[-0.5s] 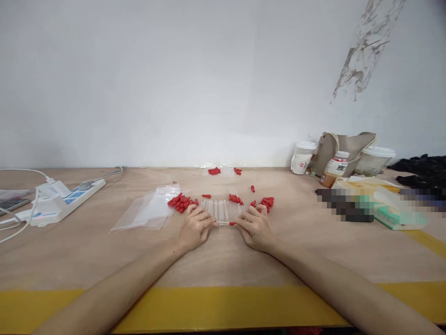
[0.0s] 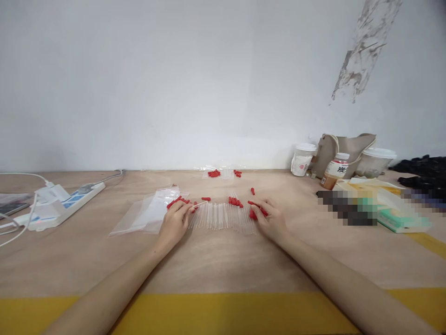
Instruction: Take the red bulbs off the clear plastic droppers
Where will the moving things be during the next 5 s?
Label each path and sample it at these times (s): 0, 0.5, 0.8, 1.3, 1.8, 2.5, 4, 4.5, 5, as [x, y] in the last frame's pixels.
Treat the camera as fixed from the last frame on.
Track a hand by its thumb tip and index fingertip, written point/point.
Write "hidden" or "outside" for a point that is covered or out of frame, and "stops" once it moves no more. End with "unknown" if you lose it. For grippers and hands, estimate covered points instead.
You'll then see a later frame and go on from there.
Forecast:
clear plastic dropper tube: [197, 206] [198, 214] [198, 215] [198, 215] [198, 215] hidden hidden hidden hidden
clear plastic dropper tube: [242, 219] [242, 219] [242, 219] [242, 219] [242, 219] [226, 201] [222, 229] [198, 203] [203, 211]
red rubber bulb: [241, 205] [241, 205] [241, 205] [241, 205] [241, 205] [240, 203] [232, 228] [256, 199] [265, 200]
left hand: [190, 208]/[196, 207] [194, 214]/[197, 213] [203, 218]/[199, 208] [199, 227]/[199, 214] [198, 221]/[197, 211] [202, 215]/[203, 201] [218, 228]/[220, 229] [195, 210]/[202, 198] [204, 214]/[207, 209]
right hand: [256, 207]/[250, 204] [262, 201]/[262, 200] [258, 203]/[259, 203] [261, 202]/[262, 208] [242, 200]/[246, 205] [247, 204]/[247, 207] [239, 228]/[236, 229] [261, 203]/[255, 198] [266, 200]/[268, 201]

